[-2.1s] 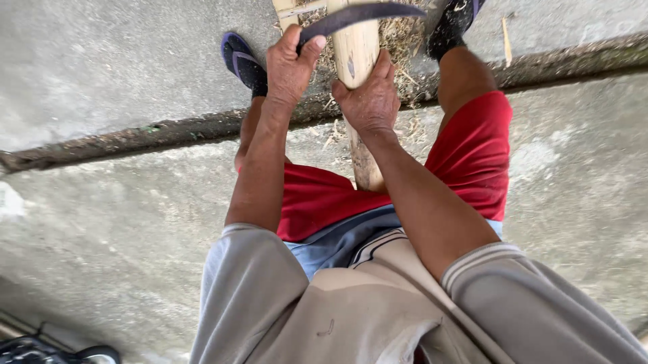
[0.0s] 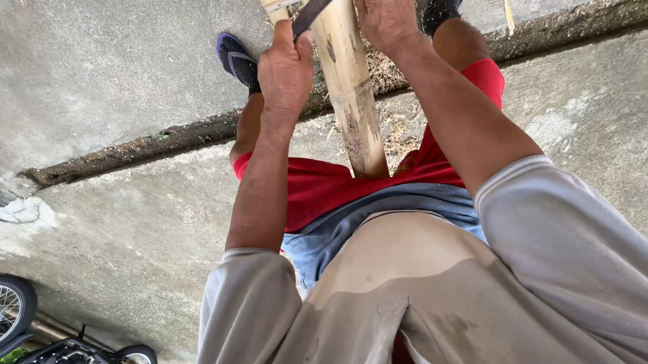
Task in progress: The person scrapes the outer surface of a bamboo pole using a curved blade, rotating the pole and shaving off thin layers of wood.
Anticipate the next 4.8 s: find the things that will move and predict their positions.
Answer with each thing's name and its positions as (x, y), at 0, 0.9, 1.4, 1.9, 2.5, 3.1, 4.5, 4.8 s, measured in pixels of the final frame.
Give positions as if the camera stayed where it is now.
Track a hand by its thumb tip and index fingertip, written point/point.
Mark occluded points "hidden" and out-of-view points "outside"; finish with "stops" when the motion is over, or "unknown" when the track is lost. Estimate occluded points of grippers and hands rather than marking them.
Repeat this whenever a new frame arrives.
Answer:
curved blade knife: (312, 10) (327, 23) (337, 68) (338, 75) (311, 8) (310, 14) (331, 62) (316, 43)
left hand: (310, 41)/(299, 44) (313, 60)/(302, 61) (322, 96)/(308, 93) (321, 101)/(308, 96) (294, 41)/(287, 46) (297, 49)/(287, 53) (312, 88)/(304, 94) (306, 71)/(294, 75)
right hand: outside (354, 8)/outside (364, 53)/(367, 39) (366, 58)/(371, 48) outside (359, 8)/(369, 9) (367, 48)/(372, 34) (355, 33)/(361, 19)

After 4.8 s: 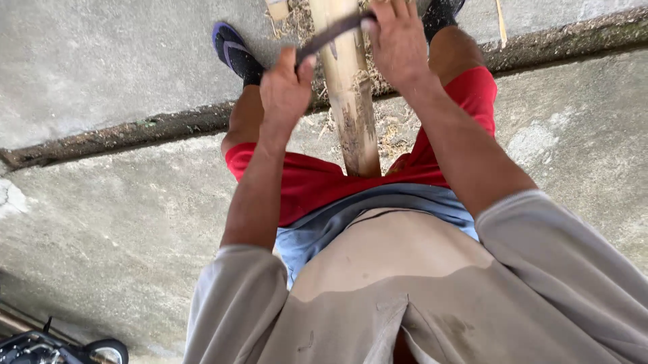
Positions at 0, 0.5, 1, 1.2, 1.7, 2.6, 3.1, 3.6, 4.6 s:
curved blade knife: (327, 35) (333, 44) (344, 69) (328, 4) (337, 20) (320, 11) (345, 71) (321, 23) (355, 60)
left hand: (316, 63)/(303, 66) (314, 65)/(301, 68) (324, 90)/(311, 91) (313, 38)/(301, 42) (324, 56)/(311, 59) (303, 42)/(291, 41) (325, 89)/(314, 87) (318, 59)/(309, 56) (327, 69)/(315, 60)
right hand: (367, 29)/(374, 16) (367, 27)/(372, 13) (373, 55)/(380, 42) outside (373, 17)/(375, 8) outside (360, 119)/(395, 97) (333, 136)/(366, 113) (333, 136)/(371, 107)

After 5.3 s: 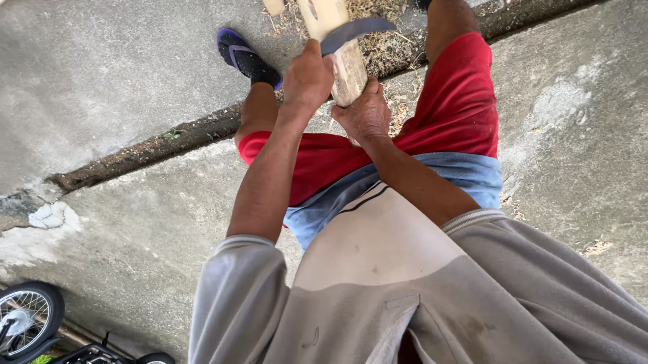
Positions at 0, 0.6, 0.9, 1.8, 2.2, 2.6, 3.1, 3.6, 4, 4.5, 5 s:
curved blade knife: (347, 31) (318, 13) (308, 14) (345, 30) (306, 17) (344, 36) (328, 29) (309, 29) (352, 47) (349, 54) (301, 22)
left hand: (320, 48)/(311, 48) (318, 46)/(310, 44) (316, 50)/(307, 49) (319, 56)/(314, 59) (318, 56)/(311, 59) (320, 58)/(310, 65) (319, 67)/(313, 74) (316, 70)/(314, 73) (322, 72)/(314, 71) (324, 68)/(313, 66) (302, 56)/(296, 57)

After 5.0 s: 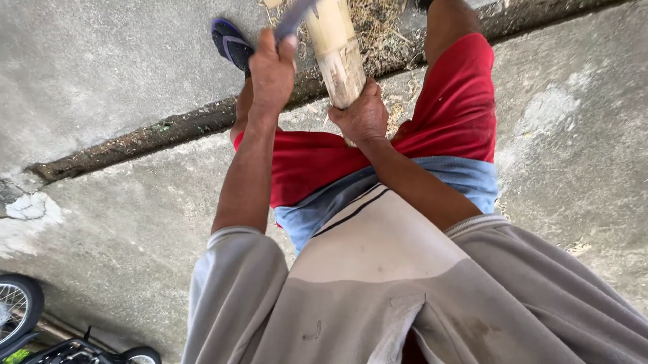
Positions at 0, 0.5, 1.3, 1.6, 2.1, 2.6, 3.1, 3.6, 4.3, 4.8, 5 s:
curved blade knife: (297, 12) (326, 36) (321, 29) (325, 34) (346, 107) (333, 48) (332, 54) (328, 62) (235, 90) (248, 61) (253, 62)
left hand: (297, 47)/(291, 48) (306, 64)/(296, 64) (306, 61)/(294, 63) (311, 65)/(301, 67) (331, 125)/(323, 131) (315, 73)/(301, 73) (316, 82)/(304, 80) (316, 87)/(307, 89) (260, 121)/(263, 127) (262, 92)/(265, 101) (267, 97)/(270, 105)
right hand: (332, 111)/(371, 79) (350, 75)/(373, 67) (358, 11)/(364, 1) (364, 12)/(373, 7) (382, 94)/(393, 97) (370, 29)/(376, 29) (371, 32)/(375, 30) (369, 33)/(373, 29) outside outside outside

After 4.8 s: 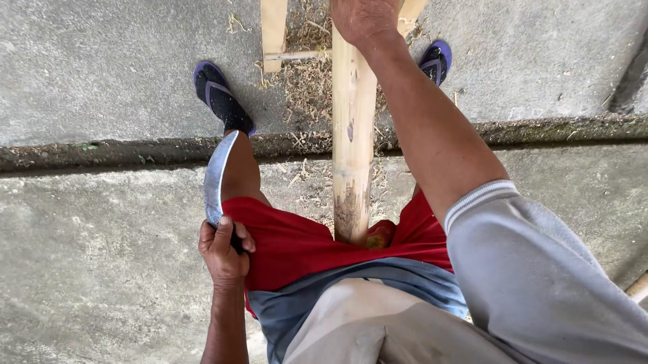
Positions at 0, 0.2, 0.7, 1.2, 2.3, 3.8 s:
curved blade knife: (215, 180) (221, 185) (229, 207) (246, 160) (324, 120) (332, 125)
thick bamboo pole: (353, 126) (353, 126) (353, 126) (319, 118) (317, 141) (323, 121)
left hand: (224, 216)/(226, 225) (230, 224)/(231, 231) (237, 241)/(216, 215) (248, 192)/(248, 198) (296, 138)/(287, 136) (302, 151)/(300, 153)
right hand: outside/(351, 9) (339, 20)/(365, 0) (327, 190)/(349, 159) (311, 217)/(349, 182) (308, 216)/(353, 185) (313, 207)/(362, 175)

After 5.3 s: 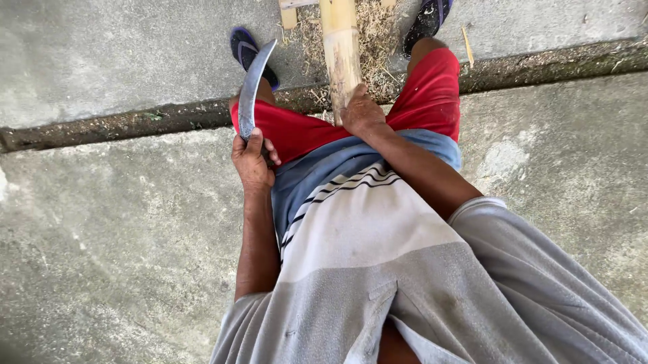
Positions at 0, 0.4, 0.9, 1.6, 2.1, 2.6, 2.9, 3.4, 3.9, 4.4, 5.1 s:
curved blade knife: (248, 93) (254, 71) (273, 61) (296, 61) (287, 56) (288, 49) (291, 46) (289, 52) (290, 66) (292, 70) (306, 14)
thick bamboo pole: (342, 53) (351, 59) (364, 64) (365, 60) (350, 35) (346, 42) (345, 34) (347, 45) (345, 52) (341, 42) (334, 43)
left hand: (256, 127)/(257, 135) (266, 115)/(265, 122) (282, 92)/(282, 98) (302, 89)/(302, 96) (289, 92)/(288, 98) (287, 83)/(287, 91) (290, 80)/(290, 88) (290, 88)/(290, 96) (293, 99)/(292, 104) (293, 102)/(294, 107) (289, 40)/(288, 48)
right hand: (342, 110)/(368, 84) (347, 106)/(377, 82) (358, 105)/(388, 81) (359, 110)/(386, 87) (346, 109)/(354, 86) (349, 98)/(339, 86) (338, 84)/(344, 67) (329, 94)/(365, 72) (331, 117)/(369, 91) (330, 125)/(371, 101) (329, 118)/(358, 106)

